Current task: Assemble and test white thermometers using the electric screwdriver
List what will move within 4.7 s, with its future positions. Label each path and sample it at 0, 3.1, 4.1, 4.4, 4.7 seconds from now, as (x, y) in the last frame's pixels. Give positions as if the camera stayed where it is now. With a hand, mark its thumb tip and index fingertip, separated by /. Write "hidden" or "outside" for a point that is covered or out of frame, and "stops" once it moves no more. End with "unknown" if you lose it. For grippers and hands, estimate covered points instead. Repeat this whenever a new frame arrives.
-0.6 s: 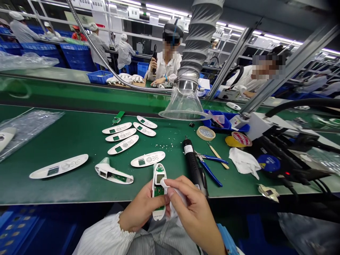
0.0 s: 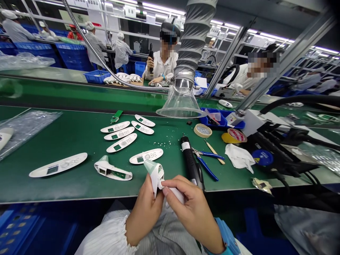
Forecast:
white thermometer body with green circuit board: (155, 178) hidden (123, 251) (122, 251) (124, 243)
white thermometer front cover: (146, 157) (142, 160) (149, 227) stops
small white wiping cloth: (174, 195) (226, 120) stops
right hand: (166, 189)/(158, 185) (148, 165)/(147, 155) (141, 237)/(147, 224) (143, 230)/(146, 223) (142, 227)/(145, 222)

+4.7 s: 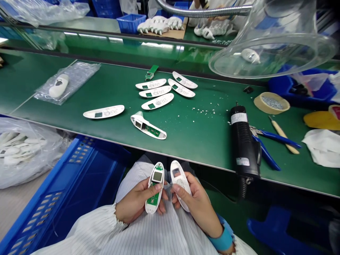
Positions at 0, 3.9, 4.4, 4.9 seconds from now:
white thermometer body with green circuit board: (155, 188) (108, 160) (82, 152) (71, 139)
white thermometer front cover: (181, 184) hidden (137, 134) (120, 129)
left hand: (163, 183)/(166, 184) (120, 163)/(125, 155) (99, 146)/(102, 142) unknown

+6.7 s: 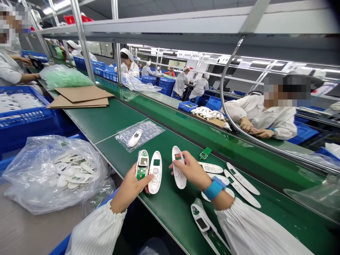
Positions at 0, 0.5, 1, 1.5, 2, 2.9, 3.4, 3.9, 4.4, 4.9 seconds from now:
white thermometer body with green circuit board: (142, 167) (134, 154) (118, 136) (119, 137) (119, 137) (119, 138) (119, 137) (118, 136) (143, 180) outside
white thermometer front cover: (178, 167) (164, 173) stops
clear plastic display lens: hidden hidden hidden hidden hidden hidden hidden hidden (195, 219) outside
left hand: (154, 173)/(149, 169) (143, 159)/(139, 156) (130, 134)/(125, 135) (130, 135)/(125, 137) (130, 136)/(125, 137) (130, 136)/(125, 137) (129, 135)/(125, 138) (129, 135)/(125, 137) (161, 190)/(157, 175) outside
right hand: (175, 160)/(175, 156) (171, 160)/(171, 153) (153, 126)/(155, 123) (155, 122)/(156, 124) (156, 122)/(156, 123) (155, 120)/(157, 122) (155, 118)/(158, 120) (158, 114)/(158, 115) (196, 206)/(185, 194) outside

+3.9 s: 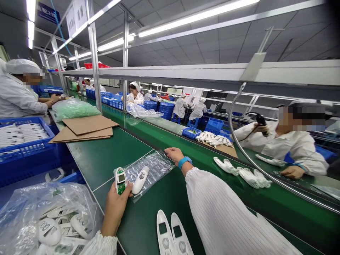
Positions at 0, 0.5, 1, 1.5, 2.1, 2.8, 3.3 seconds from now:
white thermometer body with green circuit board: (121, 182) outside hidden hidden hidden hidden hidden
left hand: (135, 180)/(128, 181) outside unknown
right hand: (164, 148)/(164, 149) outside unknown

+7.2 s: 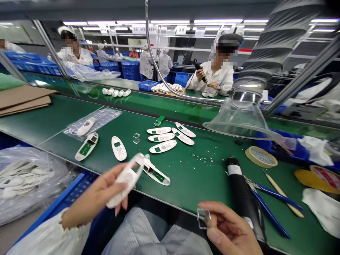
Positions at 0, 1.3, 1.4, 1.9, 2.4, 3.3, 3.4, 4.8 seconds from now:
white thermometer front cover: (126, 180) (176, 242) (176, 241) (176, 244) (175, 246) (179, 238) (178, 237) (184, 235)
clear plastic display lens: (203, 218) (185, 242) (184, 241) (183, 244) (182, 245) (184, 233) stops
left hand: (130, 179)/(132, 163) (173, 247)/(187, 243) (171, 245)/(186, 241) (176, 246)/(187, 244) (171, 250)/(185, 246) (172, 243)/(184, 223) (171, 242)/(183, 222) (181, 232)/(185, 234)
right hand: (205, 228)/(199, 207) outside/(176, 229) (185, 254)/(178, 229) outside/(177, 233) outside/(181, 232) (189, 239)/(178, 237) (189, 234)/(177, 236) (190, 234)/(195, 254)

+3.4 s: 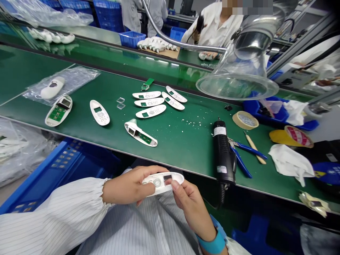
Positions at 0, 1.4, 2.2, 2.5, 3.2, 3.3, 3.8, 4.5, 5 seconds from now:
white thermometer front cover: (162, 183) (166, 181) (158, 170) (161, 171) (162, 160) (161, 160) (160, 162) (161, 161) (167, 173)
clear plastic display lens: (168, 180) (169, 181) (165, 163) (165, 169) (163, 151) (162, 150) (162, 150) (164, 155) (172, 164)
left hand: (156, 187)/(168, 173) (165, 180)/(169, 181) (161, 178)/(162, 170) (181, 185)/(177, 178) (189, 175)/(179, 169) (186, 174)/(178, 168) (181, 171)/(179, 170) (182, 179)/(176, 170) (186, 193)/(180, 187)
right hand: (172, 180)/(162, 183) (174, 181)/(176, 193) (196, 170)/(183, 174) (204, 164)/(188, 163) (200, 172)/(193, 165) (197, 180)/(191, 169) (191, 176)/(188, 176) (184, 177)/(182, 178) (186, 167)/(184, 171)

